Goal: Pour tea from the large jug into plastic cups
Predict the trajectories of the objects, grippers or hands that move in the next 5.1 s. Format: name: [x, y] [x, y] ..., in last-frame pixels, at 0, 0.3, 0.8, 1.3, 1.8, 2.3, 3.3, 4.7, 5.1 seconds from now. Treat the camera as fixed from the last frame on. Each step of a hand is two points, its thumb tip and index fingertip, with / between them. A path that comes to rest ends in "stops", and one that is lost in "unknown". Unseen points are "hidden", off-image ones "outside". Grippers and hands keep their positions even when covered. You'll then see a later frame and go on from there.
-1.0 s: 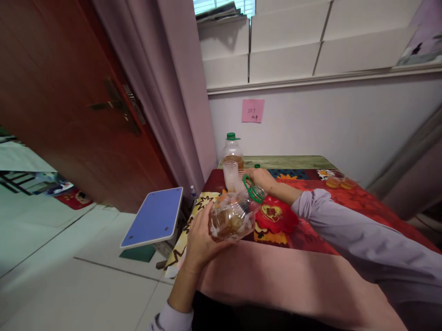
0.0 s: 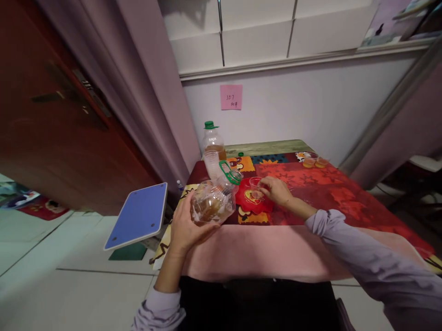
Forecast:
large open tea jug with green handle: [213, 200] [214, 200] [215, 199] [223, 199] [216, 208] [213, 211] [213, 211] [215, 209] [216, 209]
left hand: [216, 221]/[194, 190] [215, 220]/[195, 190] [216, 220]/[196, 190] [222, 221]/[201, 189] [199, 210]/[183, 195] [171, 224]/[187, 212] [179, 215]/[183, 209] [182, 210]/[184, 207] [182, 209]/[183, 206]
right hand: [260, 189]/[258, 188] [258, 192]/[255, 187] [254, 193]/[261, 177] [238, 203]/[241, 180] [235, 207]/[237, 185] [236, 206]/[238, 185] [239, 199]/[232, 191] [242, 196]/[234, 192] [242, 195]/[235, 192]

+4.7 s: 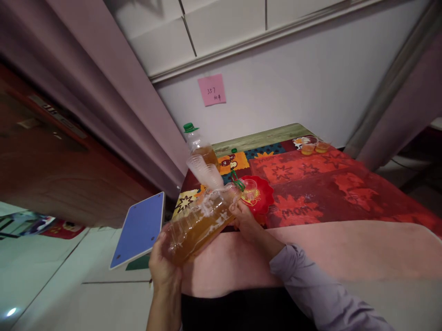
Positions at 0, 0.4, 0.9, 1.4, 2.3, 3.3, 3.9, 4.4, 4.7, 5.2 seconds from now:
large open tea jug with green handle: [203, 223] [203, 223] [203, 223] [202, 224] [203, 224] [203, 224] [203, 212] [201, 211] [201, 210] [198, 214]
left hand: [165, 231]/[169, 225] [165, 230]/[168, 225] [166, 229]/[169, 225] [166, 230]/[168, 225] [165, 230]/[169, 225] [172, 230]/[165, 222] [208, 235]/[187, 202] [204, 229]/[182, 200] [204, 230]/[181, 201] [202, 230]/[177, 202]
right hand: [228, 205]/[223, 199] [229, 205]/[225, 199] [229, 205]/[226, 200] [229, 204]/[225, 200] [229, 203]/[226, 201] [218, 228]/[225, 194] [211, 235]/[215, 197] [257, 200]/[259, 194] [247, 194]/[254, 178] [247, 190]/[254, 178]

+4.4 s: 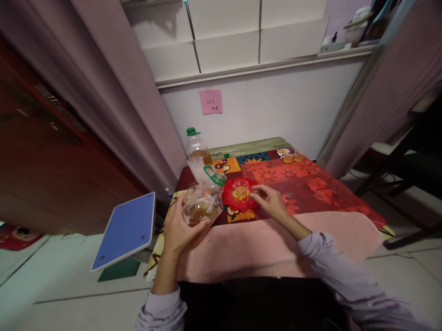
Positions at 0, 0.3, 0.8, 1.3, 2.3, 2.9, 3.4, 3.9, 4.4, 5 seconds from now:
large open tea jug with green handle: [202, 202] [202, 202] [200, 205] [195, 207] [193, 207] [193, 206] [189, 208] [193, 206] [202, 203] [211, 201]
clear plastic cup: [241, 189] [241, 188] [242, 186] [277, 152] [276, 157] stops
clear plastic cup: hidden hidden hidden hidden hidden hidden [209, 170] [240, 192] [241, 190] [241, 188]
left hand: [205, 218]/[185, 193] [205, 218]/[184, 194] [203, 218]/[181, 194] [199, 219]/[177, 196] [195, 222]/[174, 198] [198, 225]/[171, 201] [195, 225]/[167, 202] [198, 222]/[173, 198] [207, 219]/[182, 194] [215, 218]/[189, 191]
right hand: [250, 195]/[251, 190] [240, 191]/[246, 179] [240, 188]/[246, 179] [272, 152]/[278, 148] [273, 155]/[280, 150] [210, 176]/[207, 178] [210, 170]/[209, 172] [243, 191]/[243, 195] [242, 187]/[242, 178] [223, 209]/[220, 190]

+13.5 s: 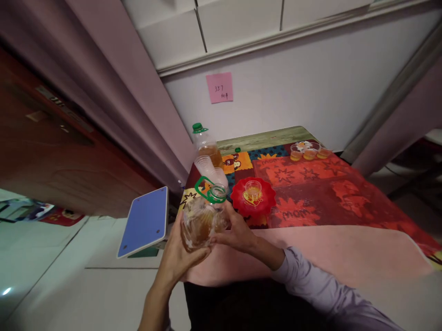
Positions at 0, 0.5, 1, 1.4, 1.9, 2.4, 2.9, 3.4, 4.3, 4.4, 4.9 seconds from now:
large open tea jug with green handle: [205, 221] [198, 221] [194, 223] [196, 222] [195, 224] [196, 223] [197, 221] [196, 222] [198, 218] [198, 219] [201, 217]
clear plastic cup: [252, 193] [253, 191] [252, 189] [268, 160] [281, 153] stops
clear plastic cup: hidden hidden hidden hidden hidden hidden hidden [218, 180] [250, 192] stops
left hand: [206, 247]/[183, 213] [200, 243]/[179, 219] [198, 242]/[177, 221] [199, 240]/[177, 220] [199, 240]/[176, 222] [199, 241]/[176, 222] [201, 243]/[177, 221] [201, 243]/[178, 221] [202, 241]/[178, 219] [202, 241]/[179, 219] [206, 241]/[184, 217]
right hand: [208, 244]/[212, 202] [248, 189]/[251, 178] [249, 193]/[253, 181] [266, 162]/[272, 153] [278, 152]/[286, 150] [269, 148]/[277, 140] [220, 182]/[216, 182] [219, 179]/[218, 179] [257, 195]/[256, 197] [256, 196]/[255, 197] [226, 216]/[222, 197]

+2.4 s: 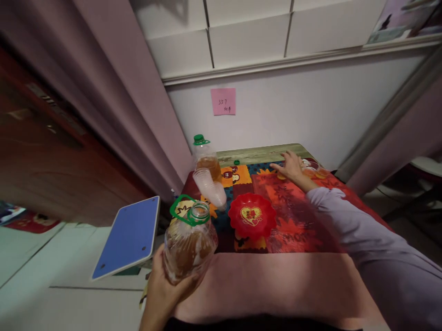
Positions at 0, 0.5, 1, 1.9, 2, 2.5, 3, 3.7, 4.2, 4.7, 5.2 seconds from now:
large open tea jug with green handle: [190, 245] [192, 243] [190, 244] [193, 239] [194, 241] [197, 238] [204, 239] [202, 248] [204, 247] [202, 253] [203, 250]
clear plastic cup: hidden hidden [218, 196] [250, 210] stops
left hand: [193, 268]/[167, 243] [195, 271]/[169, 241] [195, 272]/[170, 242] [196, 269]/[170, 239] [196, 268]/[171, 239] [201, 268]/[178, 237] [205, 266]/[182, 233] [158, 284]/[175, 252] [176, 264]/[179, 249] [173, 264]/[177, 253] [175, 260]/[177, 250]
right hand: [271, 164]/[278, 156] [219, 198]/[215, 197] [219, 195]/[217, 195] [257, 214]/[256, 216] [257, 215]/[255, 215] [226, 239]/[222, 216] [228, 258]/[215, 212] [234, 249]/[220, 213] [234, 232]/[225, 211] [236, 234]/[220, 222] [234, 231]/[222, 217]

